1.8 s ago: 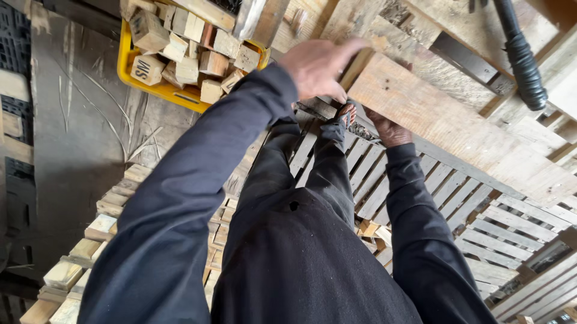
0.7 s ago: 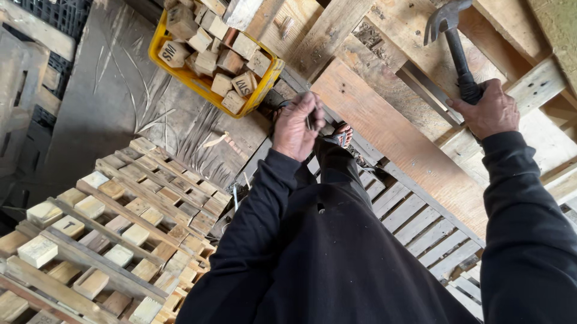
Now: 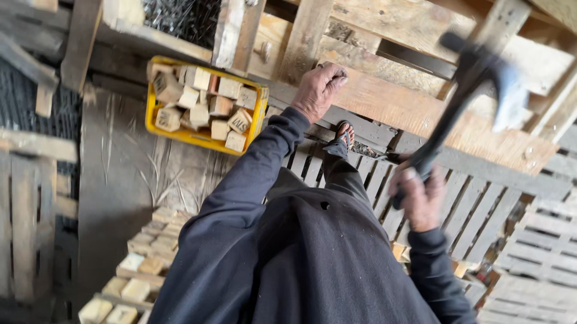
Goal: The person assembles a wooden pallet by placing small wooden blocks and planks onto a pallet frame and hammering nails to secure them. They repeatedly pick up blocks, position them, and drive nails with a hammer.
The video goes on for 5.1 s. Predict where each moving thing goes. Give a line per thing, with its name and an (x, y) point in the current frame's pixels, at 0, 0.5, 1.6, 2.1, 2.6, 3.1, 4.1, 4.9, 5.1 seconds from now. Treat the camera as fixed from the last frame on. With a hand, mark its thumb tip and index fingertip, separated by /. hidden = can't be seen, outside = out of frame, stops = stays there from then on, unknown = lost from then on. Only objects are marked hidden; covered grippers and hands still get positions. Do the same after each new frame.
claw hammer with black grip: (446, 121) (377, 145) (474, 289) (514, 240) outside (465, 174) (365, 120) (366, 129) (374, 133)
small bunch of nails: (331, 96) (345, 79) hidden hidden hidden hidden (302, 81) (330, 75) (320, 75)
left hand: (343, 79)/(339, 78) (351, 85)/(346, 84) (320, 41)/(305, 26) (312, 52)/(310, 57) (308, 52)/(311, 60) (303, 49)/(308, 58) (296, 65)/(304, 53) (339, 79)/(334, 72) (338, 74)/(329, 76)
right hand: (409, 168)/(409, 155) (365, 169)/(367, 172) (463, 264)/(457, 219) (562, 301)/(567, 267) outside (410, 195)/(412, 180) (360, 154)/(365, 156) (359, 168)/(360, 172) (363, 176)/(364, 177)

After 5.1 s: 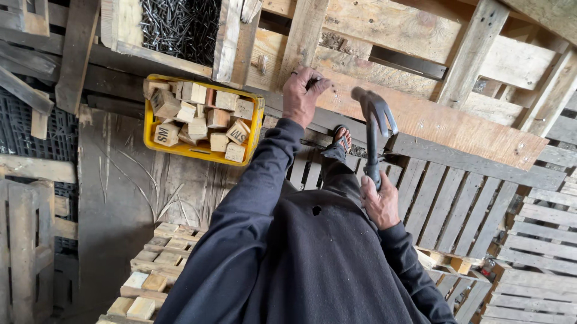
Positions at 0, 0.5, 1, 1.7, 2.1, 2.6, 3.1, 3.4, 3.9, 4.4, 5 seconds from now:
claw hammer with black grip: (372, 135) (379, 129) (399, 123) (389, 95) (365, 115) (389, 126) (444, 145) (474, 49) (359, 126) (402, 44) (405, 8)
reddish plank with attached blocks: (428, 121) (428, 121) (428, 121) (428, 121) (428, 121) (428, 121) (428, 121) (428, 121) (428, 121) (428, 121) (357, 88)
small bunch of nails: (314, 82) (326, 78) hidden hidden hidden hidden hidden hidden hidden hidden hidden
left hand: (331, 80)/(323, 82) (340, 72)/(332, 79) (300, 55)/(305, 53) (291, 55)/(292, 54) (286, 58)/(288, 55) (283, 58)/(285, 56) (281, 57)/(283, 55) (273, 55)/(275, 52) (268, 62)/(265, 58) (259, 60)/(264, 57) (253, 47)/(247, 46)
right hand: (363, 176)/(365, 177) (368, 169)/(373, 172) (378, 164)/(377, 159) (383, 144)/(380, 149) (366, 150)/(367, 151) (374, 140)/(381, 138) (382, 146)/(383, 135) (405, 128)/(409, 129) (373, 153)/(384, 140) (431, 63)/(444, 43) (419, 75)/(406, 70)

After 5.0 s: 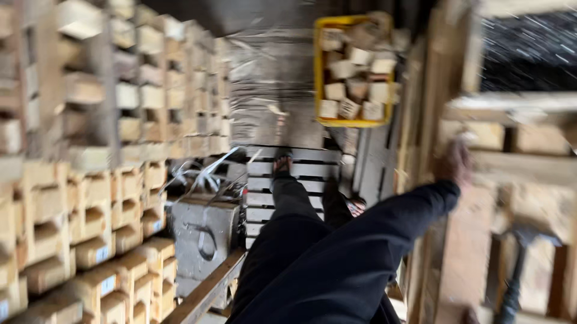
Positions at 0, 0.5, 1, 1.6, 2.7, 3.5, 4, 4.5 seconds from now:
reddish plank with attached blocks: (467, 252) (312, 192) (178, 140) (87, 140) outside (6, 43) (21, 63) hidden
left hand: (474, 145)/(471, 139) (308, 143)/(311, 155) (113, 132)/(152, 136) (82, 219)/(117, 212) (56, 133)/(23, 133) (40, 107)/(4, 114) (104, 117)/(104, 117) (265, 182)/(264, 187)

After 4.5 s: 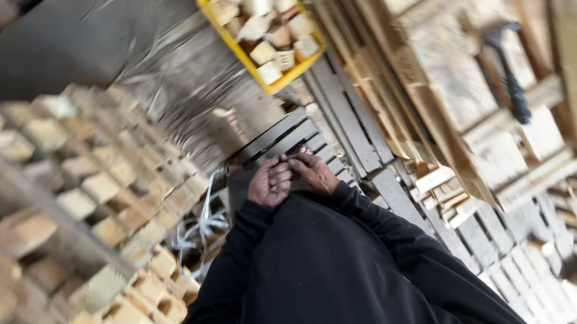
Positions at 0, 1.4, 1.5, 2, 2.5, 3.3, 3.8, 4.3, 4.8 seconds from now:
stained yellowish wooden block: hidden outside outside outside (411, 86) (416, 79) stops
pale wooden block: hidden outside outside (508, 55) (432, 112) (437, 100) (436, 101) (427, 118) (430, 98)
left hand: (277, 157)/(281, 161) outside outside outside (397, 98)/(416, 65) (397, 88)/(420, 60) (391, 88)/(421, 57) stops
right hand: (292, 163)/(286, 160) outside outside (500, 75)/(506, 65) (446, 123)/(437, 125) (413, 111)/(456, 91) (424, 115)/(458, 98) (404, 133)/(444, 116) (412, 116)/(442, 90)

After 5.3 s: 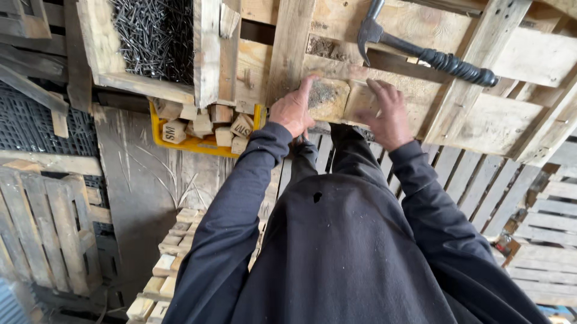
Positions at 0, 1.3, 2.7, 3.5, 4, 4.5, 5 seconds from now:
stained yellowish wooden block: (327, 99) (311, 100) (325, 98) (322, 94) (331, 53) (333, 62) (327, 65)
pale wooden block: (362, 102) (426, 124) (415, 120) (419, 121) (425, 122) stops
reddish-brown wooden block: outside outside outside outside outside outside (491, 44)
left hand: (310, 122)/(315, 77) (296, 122)/(292, 69) (329, 73)/(328, 69) (329, 76)/(327, 73) (351, 53)/(348, 44) (349, 63)/(345, 51) (352, 47)/(349, 42)
right hand: (354, 120)/(371, 82) (417, 162)/(479, 106) (421, 130)/(408, 106) (424, 141)/(431, 98) outside outside (497, 60)/(439, 51)

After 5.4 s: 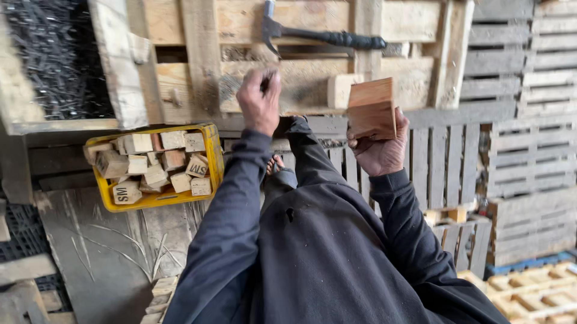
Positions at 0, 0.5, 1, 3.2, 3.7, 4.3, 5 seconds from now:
reddish-brown wooden block: (372, 109) (432, 106) (430, 91) stops
green-stained plank: hidden hidden hidden (481, 11) (340, 49) (326, 72) (344, 36)
left hand: (277, 76)/(275, 74) (291, 180)/(290, 177) (390, 126)/(363, 91) (314, 72)/(314, 73) (310, 63)/(310, 78) (269, 68)/(271, 85) (291, 14)/(289, 47)
right hand: (401, 113)/(364, 108) (439, 112)/(417, 106) (413, 123)/(419, 109) (408, 17)/(411, 17) (395, 56)/(398, 48) (497, 93)/(494, 88) (473, 42)/(461, 44)

